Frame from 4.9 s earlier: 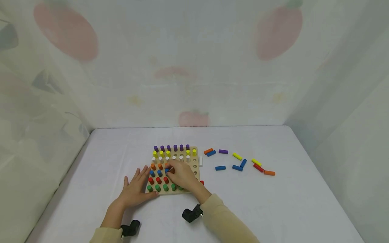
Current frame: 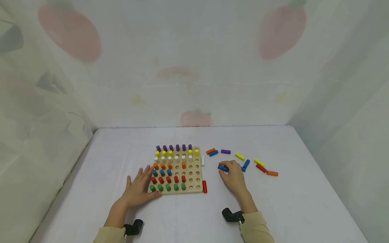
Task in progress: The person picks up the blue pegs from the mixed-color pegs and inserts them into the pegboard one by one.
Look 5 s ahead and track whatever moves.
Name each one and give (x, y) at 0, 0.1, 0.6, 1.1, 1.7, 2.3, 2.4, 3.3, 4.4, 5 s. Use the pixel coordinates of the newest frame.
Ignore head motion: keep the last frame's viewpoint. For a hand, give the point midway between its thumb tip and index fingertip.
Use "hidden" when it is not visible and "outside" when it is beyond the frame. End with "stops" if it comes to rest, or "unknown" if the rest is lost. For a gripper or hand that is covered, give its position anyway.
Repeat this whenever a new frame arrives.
blue peg: (223, 168) (223, 168) (223, 169) (223, 168) (221, 164) (218, 162) (217, 161) (205, 162) (189, 165) (182, 168)
right hand: (216, 169) (216, 169) (216, 169) (216, 168) (215, 164) (212, 162) (211, 162) (199, 162) (182, 167) (176, 169)

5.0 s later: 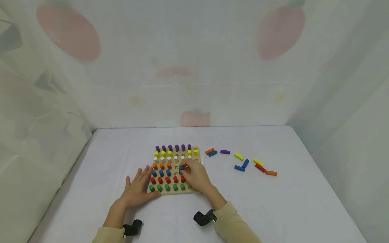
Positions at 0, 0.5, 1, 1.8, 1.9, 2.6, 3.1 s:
blue peg: (182, 168) (177, 170) stops

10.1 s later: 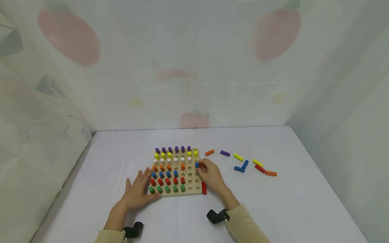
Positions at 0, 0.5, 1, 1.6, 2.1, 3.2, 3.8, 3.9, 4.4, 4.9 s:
blue peg: (197, 165) (190, 167) (187, 169) (184, 170) (184, 171) stops
right hand: (192, 167) (185, 169) (181, 171) (179, 173) (178, 173) (179, 174) (179, 174) (179, 174) (181, 173) (192, 168)

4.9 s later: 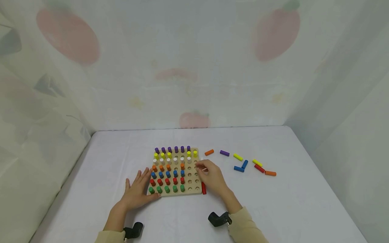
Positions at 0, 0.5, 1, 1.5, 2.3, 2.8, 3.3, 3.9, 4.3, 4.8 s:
right hand: (192, 168) (208, 164) (222, 164) (231, 165) (234, 170) stops

